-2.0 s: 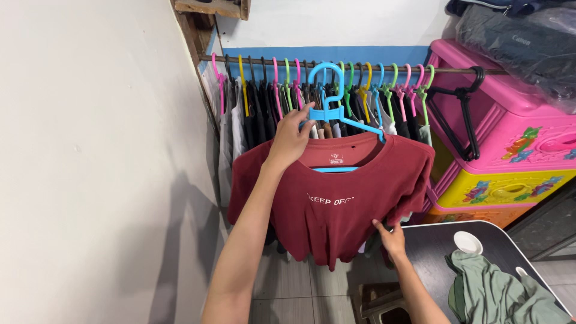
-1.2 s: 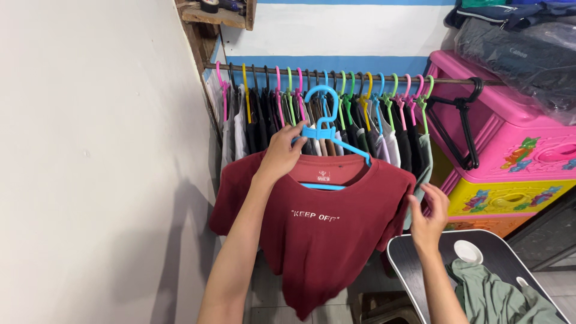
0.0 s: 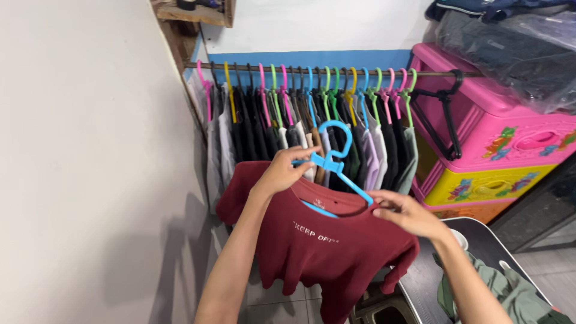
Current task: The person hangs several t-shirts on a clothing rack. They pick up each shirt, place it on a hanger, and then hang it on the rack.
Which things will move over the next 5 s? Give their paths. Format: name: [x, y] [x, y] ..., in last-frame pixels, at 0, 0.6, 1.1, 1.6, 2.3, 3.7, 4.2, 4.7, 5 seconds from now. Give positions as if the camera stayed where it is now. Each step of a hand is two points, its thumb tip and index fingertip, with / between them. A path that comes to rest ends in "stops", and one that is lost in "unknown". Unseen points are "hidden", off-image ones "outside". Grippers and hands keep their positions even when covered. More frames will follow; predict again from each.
maroon t-shirt: [317, 236] [360, 269] [411, 278] [416, 252] [413, 209] [412, 179] [408, 182] [410, 178] [403, 175]
blue plastic hanger: [329, 164] [401, 201] [475, 222] [483, 196] [465, 138] [412, 95] [409, 103] [409, 96] [409, 96]
left hand: [312, 164]/[320, 146] [385, 195]/[386, 185] [461, 214]/[465, 202] [446, 177]/[449, 161] [403, 164]/[406, 158] [402, 104]/[408, 79] [407, 115]/[413, 90] [400, 157]/[397, 145] [394, 161]/[393, 151]
right hand: [376, 214]/[366, 196] [415, 270]/[408, 255] [457, 290]/[467, 270] [465, 252]/[472, 237] [456, 184]/[464, 173] [416, 125]/[418, 114] [410, 135]/[415, 118] [426, 151]/[430, 138] [412, 165]/[411, 143]

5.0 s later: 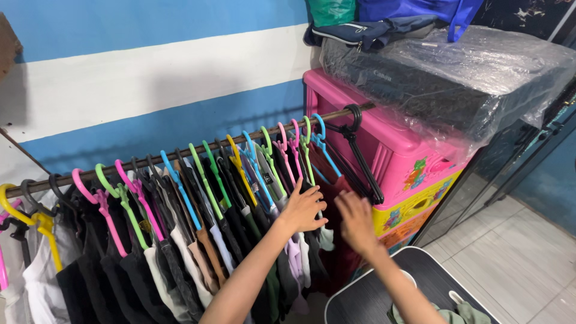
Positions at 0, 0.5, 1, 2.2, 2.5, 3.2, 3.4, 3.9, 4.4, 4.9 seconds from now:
sage green t-shirt with yellow print: [450, 315] [450, 315] [450, 315] [450, 315] outside outside outside outside outside outside
left hand: [325, 223]/[321, 208] [330, 223]/[330, 202] [340, 231]/[340, 206] outside outside [467, 308]/[468, 305] [452, 279]/[453, 276] [417, 235]/[416, 228] [384, 304]/[375, 274] [350, 284]/[354, 277]
right hand: [347, 222]/[338, 198] [336, 262]/[341, 251] [377, 312]/[379, 291] outside outside outside outside outside/[504, 323] outside outside

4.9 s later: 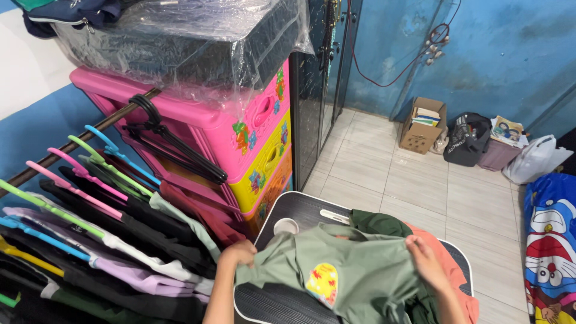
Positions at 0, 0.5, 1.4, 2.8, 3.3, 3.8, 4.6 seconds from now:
sage green t-shirt with yellow print: [337, 274] [347, 276] [346, 246] [365, 268] [358, 260] [354, 262] [348, 272]
left hand: [256, 266]/[258, 256] [299, 239]/[303, 230] [290, 199]/[286, 193] [303, 225]/[298, 224] [320, 246]/[315, 240] [311, 245]/[307, 240] [313, 253]/[310, 250]
right hand: [408, 239]/[404, 243] [406, 260]/[409, 258] [408, 206]/[408, 203] [438, 257]/[424, 254] [404, 261]/[410, 260] [402, 272]/[397, 272] [418, 308]/[424, 321]

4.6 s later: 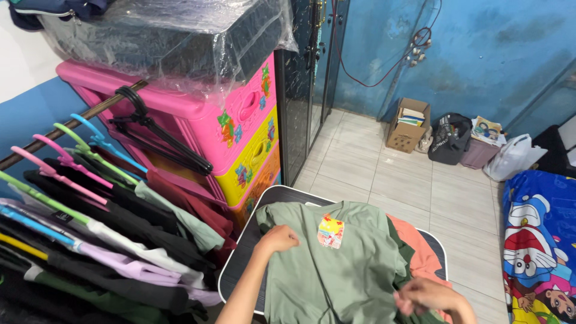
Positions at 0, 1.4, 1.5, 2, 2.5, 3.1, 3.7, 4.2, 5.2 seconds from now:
sage green t-shirt with yellow print: [331, 261] [330, 202] [331, 199] [343, 180] [349, 228] [337, 268] [179, 271] stops
left hand: [298, 244]/[296, 242] [289, 214]/[286, 210] [290, 212]/[289, 211] [292, 172]/[292, 173] [280, 215]/[275, 217] [291, 229]/[287, 225] [270, 201]/[267, 188] [176, 152]/[165, 141] [163, 141]/[162, 135]
right hand: [398, 294]/[403, 306] [362, 203]/[364, 198] [363, 196]/[366, 194] [397, 175]/[396, 173] [443, 253]/[433, 250] [384, 243]/[384, 241] [340, 208]/[341, 201] [228, 188]/[227, 180] [203, 178]/[192, 166]

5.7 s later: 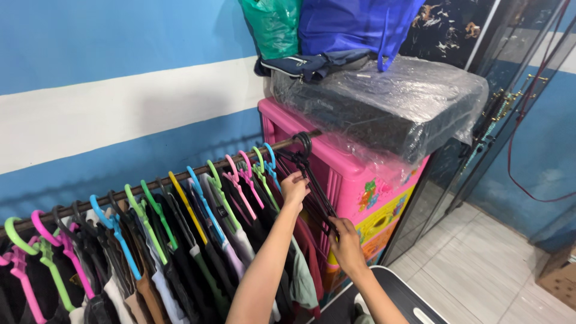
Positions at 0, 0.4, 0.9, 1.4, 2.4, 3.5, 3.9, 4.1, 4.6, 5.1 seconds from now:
sage green t-shirt with yellow print: [363, 313] [363, 313] [363, 313] [363, 313] outside outside outside outside outside outside
black plastic hanger: [301, 162] [336, 192] [399, 255] [440, 312] [380, 308] [415, 307] [454, 323] outside [471, 321] outside
left hand: [307, 180]/[304, 173] [342, 208]/[338, 198] [390, 270]/[395, 260] [386, 307]/[390, 298] [332, 317]/[340, 304] [359, 299]/[371, 291] [397, 313]/[413, 306] [406, 313]/[419, 306] [415, 310]/[427, 301] outside
right hand: [332, 232]/[330, 218] [373, 271]/[375, 255] outside outside outside outside outside outside outside outside

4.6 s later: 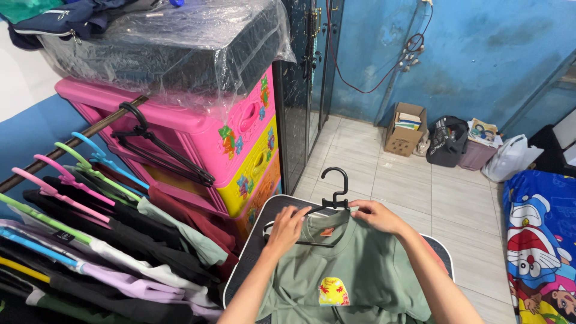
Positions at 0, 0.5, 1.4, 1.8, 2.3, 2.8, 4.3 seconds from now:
sage green t-shirt with yellow print: [340, 274] [338, 275] [340, 282] [336, 278] [335, 276] [337, 278] [366, 290]
black plastic hanger: [335, 204] [341, 204] [349, 208] [358, 215] [359, 212] [361, 210] [353, 180]
left hand: [302, 219]/[308, 207] [343, 252]/[346, 239] [293, 249]/[293, 243] [278, 228]/[284, 225] [299, 231]/[303, 222] [294, 224]/[294, 221] [264, 212]/[251, 194]
right hand: [354, 215]/[349, 209] [358, 217]/[353, 210] [358, 216]/[356, 209] [367, 224]/[362, 216] [369, 221]/[364, 214] [372, 217]/[366, 211] [404, 208]/[400, 202]

